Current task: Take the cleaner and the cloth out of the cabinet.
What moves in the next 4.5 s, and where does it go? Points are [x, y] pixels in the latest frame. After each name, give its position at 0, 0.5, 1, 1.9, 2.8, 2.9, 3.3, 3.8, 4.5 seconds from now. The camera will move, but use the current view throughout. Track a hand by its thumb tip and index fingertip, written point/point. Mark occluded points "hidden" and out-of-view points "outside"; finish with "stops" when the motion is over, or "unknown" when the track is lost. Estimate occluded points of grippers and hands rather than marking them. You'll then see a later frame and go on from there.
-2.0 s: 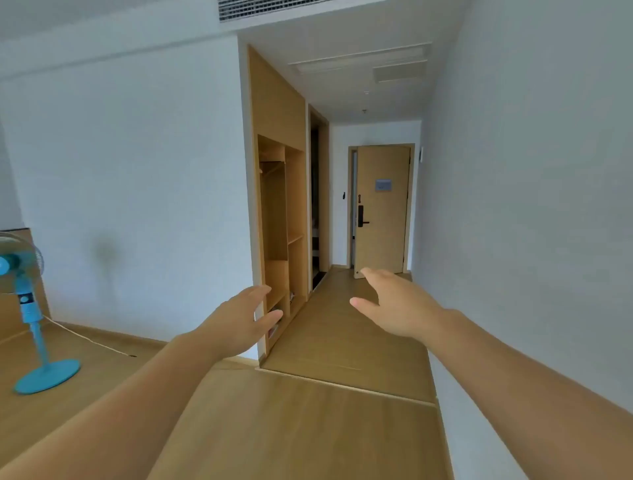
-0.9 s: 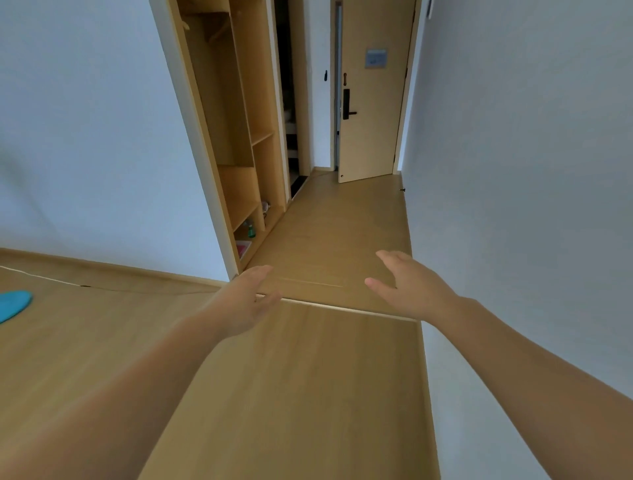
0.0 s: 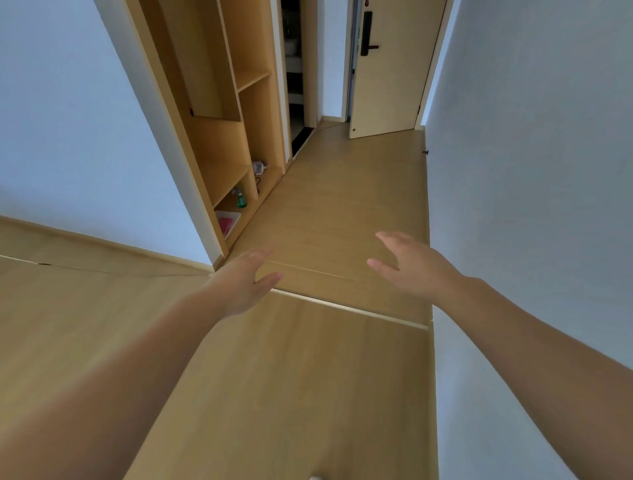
left hand: [281, 272]/[272, 244] [320, 211]/[310, 197] [327, 175]/[313, 168] [287, 123]/[276, 120] [277, 105]/[264, 104] [271, 104]/[259, 104] [242, 103]/[230, 102] [224, 100]/[213, 99] [221, 127]/[211, 128]
right hand: [370, 257]/[378, 228] [379, 192]/[381, 176] [371, 154]/[368, 145] [318, 105]/[315, 100] [289, 92]/[281, 90] [282, 91]/[273, 89] [255, 88]/[247, 85] [234, 92]/[226, 90] [228, 122]/[220, 122]

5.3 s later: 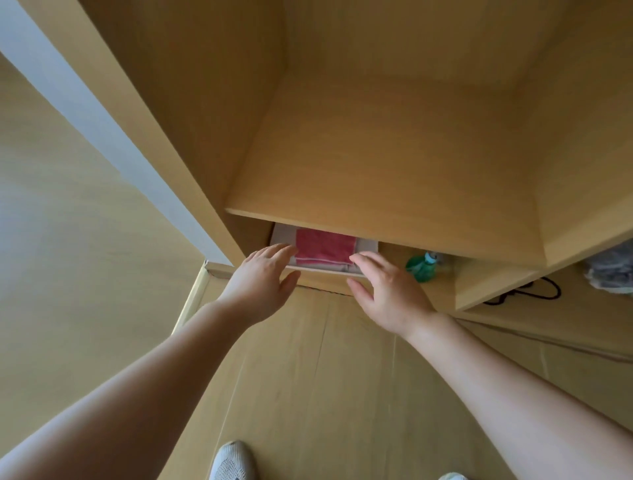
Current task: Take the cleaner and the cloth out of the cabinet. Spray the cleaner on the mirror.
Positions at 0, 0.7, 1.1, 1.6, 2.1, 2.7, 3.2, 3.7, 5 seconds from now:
green spray bottle: [422, 266] [422, 266] [422, 266] [424, 263] [397, 289] [325, 302] [281, 300] [265, 304] [290, 310]
pink cloth: [324, 247] [324, 247] [324, 247] [324, 247] [324, 247] [324, 247] [324, 247] [320, 248] [291, 280]
left hand: [297, 271]/[294, 246] [321, 278]/[320, 262] [343, 279]/[344, 262] [345, 278]/[346, 260] [351, 281]/[351, 255] [323, 294]/[321, 285] [284, 287]/[280, 283] [266, 291]/[263, 286] [291, 301]/[296, 290]
right hand: [350, 279]/[350, 257] [376, 287]/[381, 269] [427, 261]/[445, 246] [436, 253]/[434, 252] [407, 277]/[408, 264] [333, 288]/[327, 280] [313, 273]/[313, 263] [316, 258]/[324, 239] [307, 279]/[293, 273]

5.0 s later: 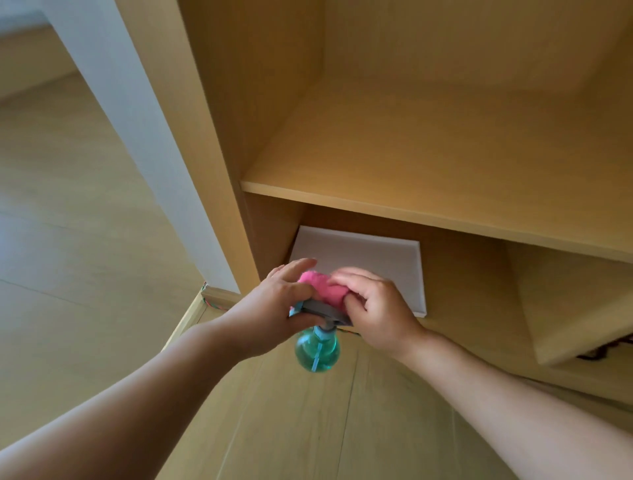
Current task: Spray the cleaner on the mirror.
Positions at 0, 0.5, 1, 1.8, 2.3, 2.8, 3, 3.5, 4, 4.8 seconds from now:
green spray bottle: [318, 339] [370, 308] outside hidden hidden hidden hidden hidden hidden hidden
pink cloth: [324, 290] [379, 247] outside hidden hidden hidden hidden hidden hidden hidden
left hand: [324, 321]/[331, 306] [369, 275]/[373, 261] outside unknown
right hand: [347, 290]/[327, 282] [392, 242]/[377, 220] outside unknown

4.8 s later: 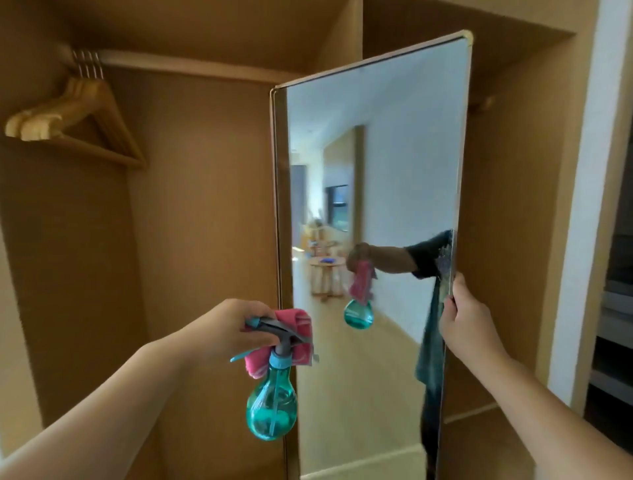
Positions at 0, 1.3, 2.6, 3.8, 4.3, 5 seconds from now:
green spray bottle: [273, 387] [340, 387] [377, 412] [409, 251] [437, 251] [479, 261]
pink cloth: [282, 340] [337, 340] [296, 402] [261, 306] [278, 297] [314, 290]
framed full-length mirror: [368, 267] [383, 277] stops
left hand: [276, 336]/[279, 332] [334, 337]/[331, 331] [327, 348]/[332, 352] [279, 276]/[277, 257] [290, 267]/[292, 250] [320, 263]/[324, 249]
right hand: [447, 296]/[456, 268] [382, 328]/[375, 316] [345, 352]/[353, 333] [389, 203]/[380, 206] [416, 197]/[402, 189] [455, 211]/[445, 205]

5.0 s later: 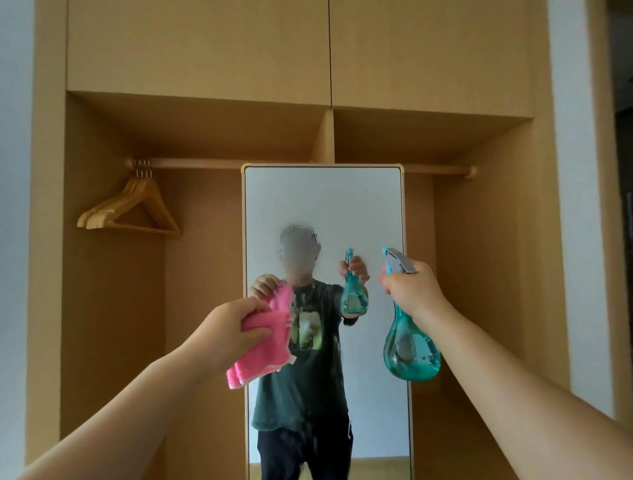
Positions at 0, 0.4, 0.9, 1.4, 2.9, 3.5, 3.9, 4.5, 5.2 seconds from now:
green spray bottle: [409, 327] [425, 332] [434, 359] [430, 409] [375, 435] [345, 442] outside outside outside
pink cloth: [262, 347] [269, 356] [272, 368] [263, 400] [215, 434] [192, 445] [195, 469] outside outside
left hand: [268, 325]/[275, 313] [277, 336]/[283, 324] [280, 350]/[288, 338] [271, 377]/[278, 364] [222, 409]/[230, 393] [200, 419]/[209, 401] [205, 441]/[212, 419] outside/[204, 461] [219, 479]/[227, 462]
right hand: [387, 282]/[380, 277] [405, 282]/[399, 278] [407, 304]/[401, 301] [399, 348]/[397, 346] [345, 383]/[336, 373] [319, 389]/[314, 386] [319, 444]/[309, 427] [313, 466]/[308, 466] [354, 466]/[350, 460]

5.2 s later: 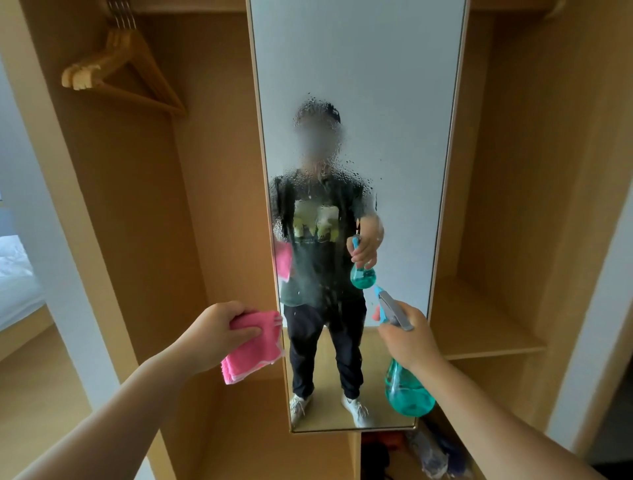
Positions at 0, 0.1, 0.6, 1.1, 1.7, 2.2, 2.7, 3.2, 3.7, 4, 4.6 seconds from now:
green spray bottle: [405, 366] [412, 370] [435, 373] [463, 396] [468, 426] [471, 459] [440, 461] [411, 456] [372, 452] [371, 466] outside
pink cloth: [253, 345] [256, 344] [273, 343] [292, 351] [293, 371] [309, 397] [305, 417] [284, 419] [257, 428] [249, 432] [249, 457]
left hand: [257, 326]/[262, 314] [260, 325]/[266, 313] [276, 324]/[283, 311] [296, 332]/[303, 323] [298, 353]/[306, 342] [315, 379]/[322, 365] [309, 400]/[316, 386] [286, 400]/[292, 384] [259, 410]/[267, 396] [252, 414]/[259, 398] [253, 438]/[260, 421]
right hand: [379, 321]/[375, 317] [383, 319]/[384, 326] [408, 323]/[410, 308] [437, 345]/[436, 348] [443, 377]/[434, 358] [442, 401]/[438, 402] [411, 412]/[400, 391] [379, 402]/[379, 406] [343, 405]/[336, 388] [339, 411]/[338, 412] [340, 444]/[333, 429]

